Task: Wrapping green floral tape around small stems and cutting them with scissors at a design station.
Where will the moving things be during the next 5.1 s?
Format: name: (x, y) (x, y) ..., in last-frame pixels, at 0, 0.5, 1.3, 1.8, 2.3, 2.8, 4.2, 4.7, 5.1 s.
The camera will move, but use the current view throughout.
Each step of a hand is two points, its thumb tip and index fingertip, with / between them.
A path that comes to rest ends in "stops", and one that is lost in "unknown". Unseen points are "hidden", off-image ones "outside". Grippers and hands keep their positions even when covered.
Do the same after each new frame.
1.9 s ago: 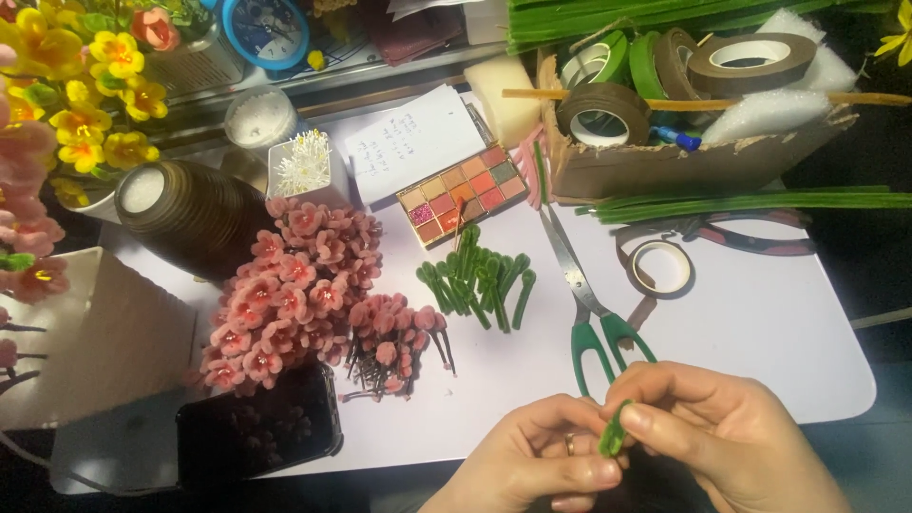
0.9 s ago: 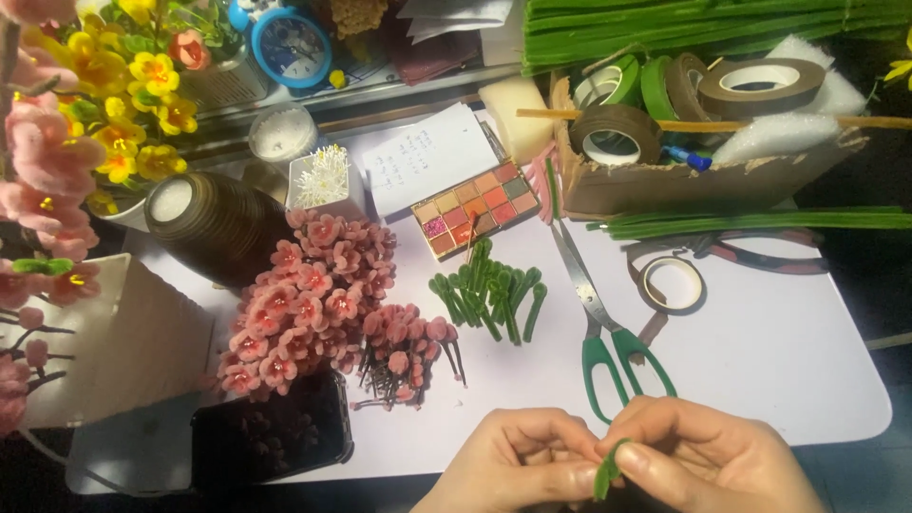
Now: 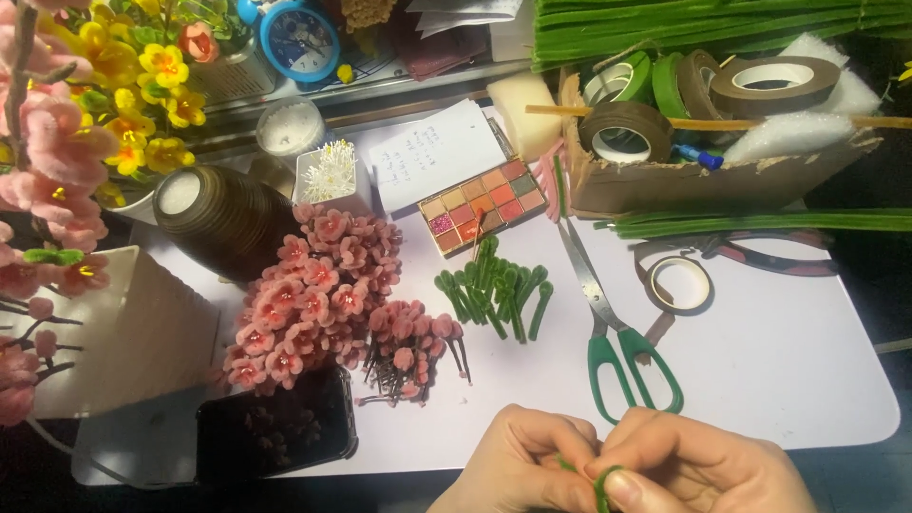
short green pipe cleaner: (601, 482) (597, 452) (613, 482) (614, 455) (615, 445) (611, 437) (621, 463) (618, 437) (606, 416)
left hand: (595, 495)/(595, 474) (614, 445)/(605, 447) (624, 499)/(621, 494) (619, 460)/(623, 456) (606, 439)/(602, 429) (614, 448)/(607, 438) (611, 471)/(623, 491) (604, 435)/(595, 428) (595, 411)/(587, 403)
right hand: (607, 484)/(598, 478) (618, 449)/(612, 448) (641, 494)/(643, 486) (622, 466)/(625, 460) (626, 444)/(631, 444) (628, 434)/(649, 450) (619, 472)/(617, 465) (619, 435)/(624, 436) (610, 413)/(612, 419)

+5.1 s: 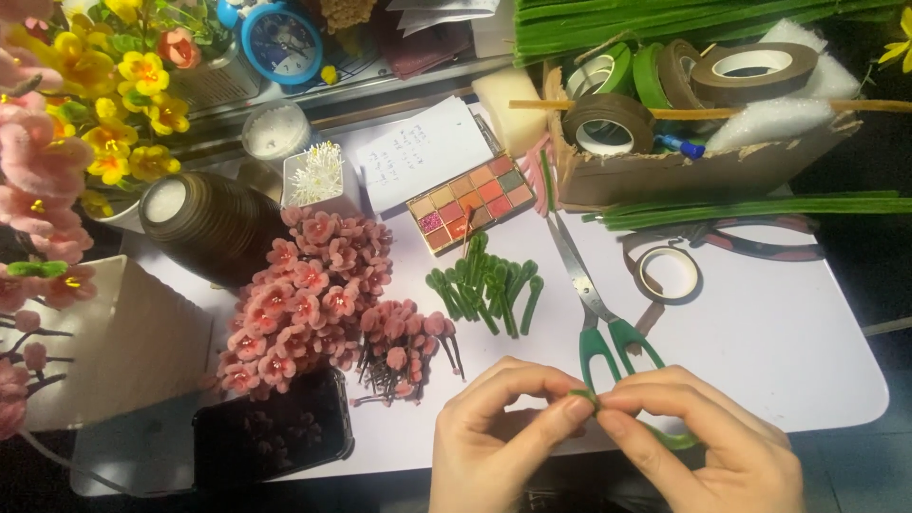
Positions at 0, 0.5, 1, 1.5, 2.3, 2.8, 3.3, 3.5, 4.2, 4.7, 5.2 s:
short green pipe cleaner: (598, 408) (598, 414) (604, 430) (600, 445) (582, 391) (570, 370) (581, 380) (576, 381) (586, 385) (589, 388) (596, 388)
left hand: (588, 403)/(580, 395) (573, 402)/(579, 392) (592, 429)/(579, 428) (597, 453)/(587, 446) (567, 395)/(565, 394) (554, 380)/(553, 374) (558, 381)/(564, 374) (559, 381)/(556, 378) (563, 388)/(564, 381) (576, 395)/(563, 394) (580, 393)/(572, 391)
right hand: (602, 405)/(605, 410) (606, 433)/(602, 429) (612, 438)/(612, 451) (601, 463)/(595, 461) (585, 390)/(596, 396) (585, 369)/(589, 368) (595, 382)/(596, 377) (591, 376)/(590, 374) (600, 385)/(605, 382) (607, 394)/(610, 393) (611, 394)/(618, 389)

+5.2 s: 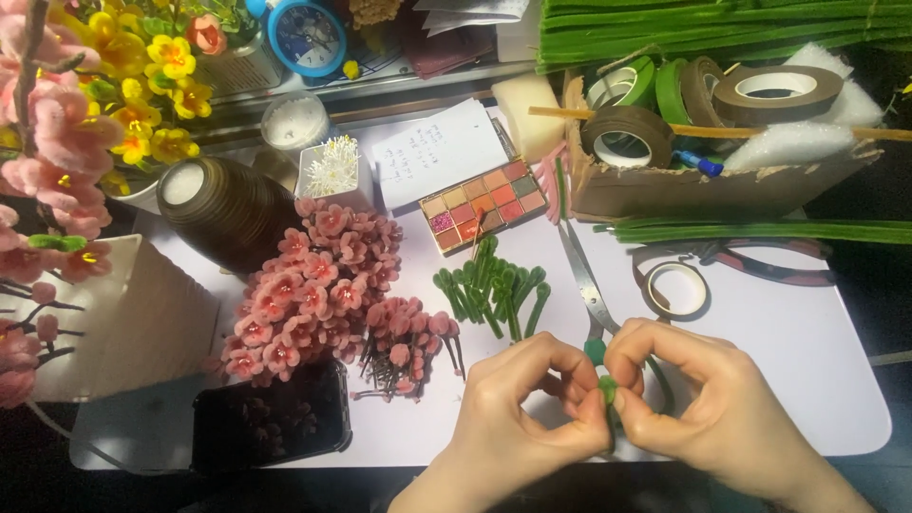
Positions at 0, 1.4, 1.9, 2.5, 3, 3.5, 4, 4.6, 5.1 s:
short green pipe cleaner: (608, 395) (600, 370) (583, 409) (574, 379) (540, 354) (531, 350) (511, 347) (509, 341) (534, 341)
green-handled scissors: (600, 315) (600, 315) (600, 315) (600, 315) (600, 315) (610, 315) (659, 360) (666, 395) (622, 404)
left hand: (592, 398)/(586, 395) (598, 389)/(592, 378) (588, 401)/(590, 401) (575, 396)/(589, 398) (546, 362)/(555, 358) (536, 347)/(544, 344) (513, 341)/(528, 330) (513, 336)/(516, 320) (530, 350)/(524, 357)
right hand: (621, 402)/(630, 397) (617, 376)/(614, 366) (613, 386)/(583, 372) (587, 344)/(566, 329) (630, 348)/(637, 338) (628, 377)/(652, 380) (691, 407)/(683, 417) (671, 492)/(659, 466) (652, 475)/(697, 466)

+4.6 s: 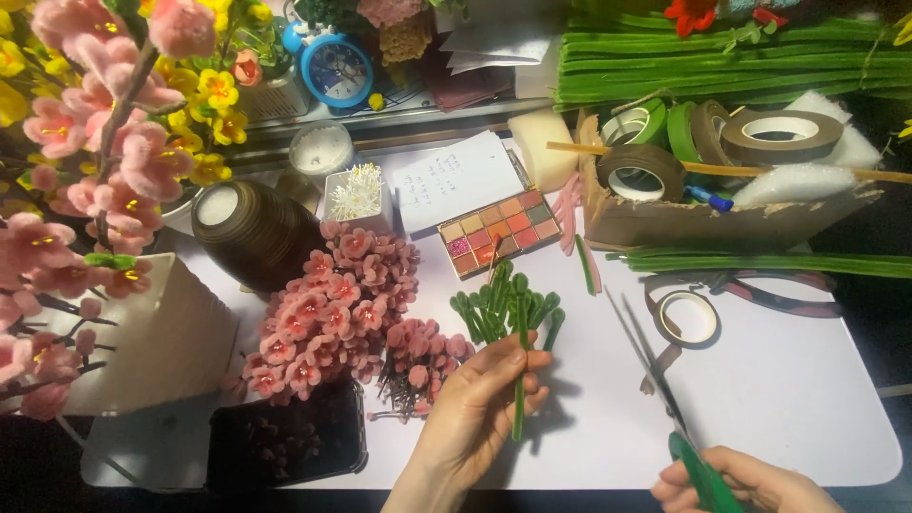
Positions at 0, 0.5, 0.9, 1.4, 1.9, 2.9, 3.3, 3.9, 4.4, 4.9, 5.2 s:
short green pipe cleaner: (520, 363) (545, 364) (549, 366) (508, 374) (499, 375) (579, 404) (577, 335) (575, 228) (560, 222) stops
green-handled scissors: (675, 420) (632, 427) (621, 424) (602, 395) (591, 378) (640, 374) stops
left hand: (525, 359)/(527, 343) (542, 373)/(536, 380) (538, 380)/(538, 384) (531, 359)/(531, 351) (511, 342)/(510, 340) (586, 418)/(567, 410) (551, 413)/(541, 398) (542, 383)/(526, 362) (535, 386)/(531, 371) (544, 364)/(536, 318) (571, 373)/(533, 310)
right hand: outside/(668, 493) (661, 502)/(706, 494) (641, 498)/(686, 487) (590, 443)/(658, 449) (583, 412)/(636, 426) (605, 406)/(598, 407) (551, 416)/(539, 401) (563, 281)/(565, 255) (581, 371)/(577, 340) (559, 374)/(545, 351) (646, 388)/(635, 364)

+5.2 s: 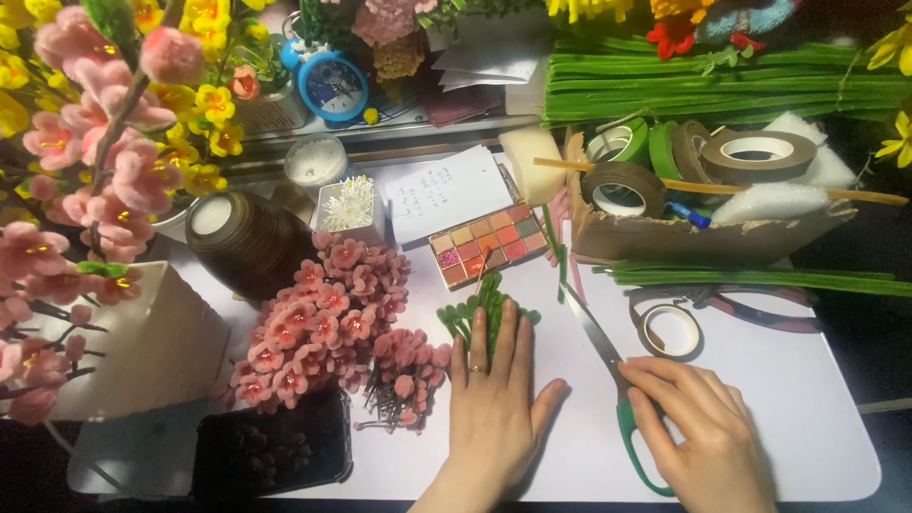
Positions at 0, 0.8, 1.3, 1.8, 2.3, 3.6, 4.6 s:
long green pipe cleaner: hidden hidden hidden (524, 274) (719, 442) (743, 405) (630, 456)
left hand: (562, 380)/(525, 317) (625, 278)/(629, 296) (652, 300)/(671, 277) (386, 376)/(395, 340) (574, 453)/(580, 422) (590, 416)/(588, 409) (570, 380)/(579, 372)
right hand: (635, 396)/(625, 372) (737, 311)/(738, 285) (730, 315)/(721, 286) (734, 313)/(724, 289) (612, 428)/(580, 426) (646, 406)/(616, 392) (582, 401)/(589, 390)

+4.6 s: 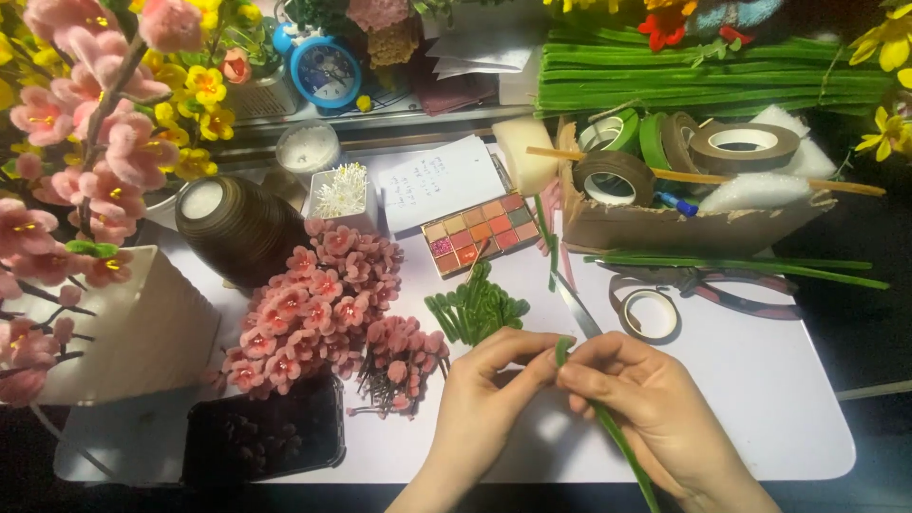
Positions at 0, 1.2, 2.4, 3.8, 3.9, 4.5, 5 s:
long green pipe cleaner: (613, 430) (590, 439) (591, 469) (667, 287) (674, 281) (528, 462) (541, 461)
left hand: (556, 358)/(564, 350) (580, 388)/(584, 399) (585, 421)/(590, 432) (588, 399)/(585, 406) (586, 399)/(583, 405) (580, 388)/(591, 404) (598, 407)/(591, 407)
right hand: (568, 380)/(575, 370) (596, 371)/(588, 371) (605, 419)/(599, 410) (616, 400)/(608, 387) (612, 397)/(612, 376) (609, 405)/(581, 389) (618, 394)/(614, 351)

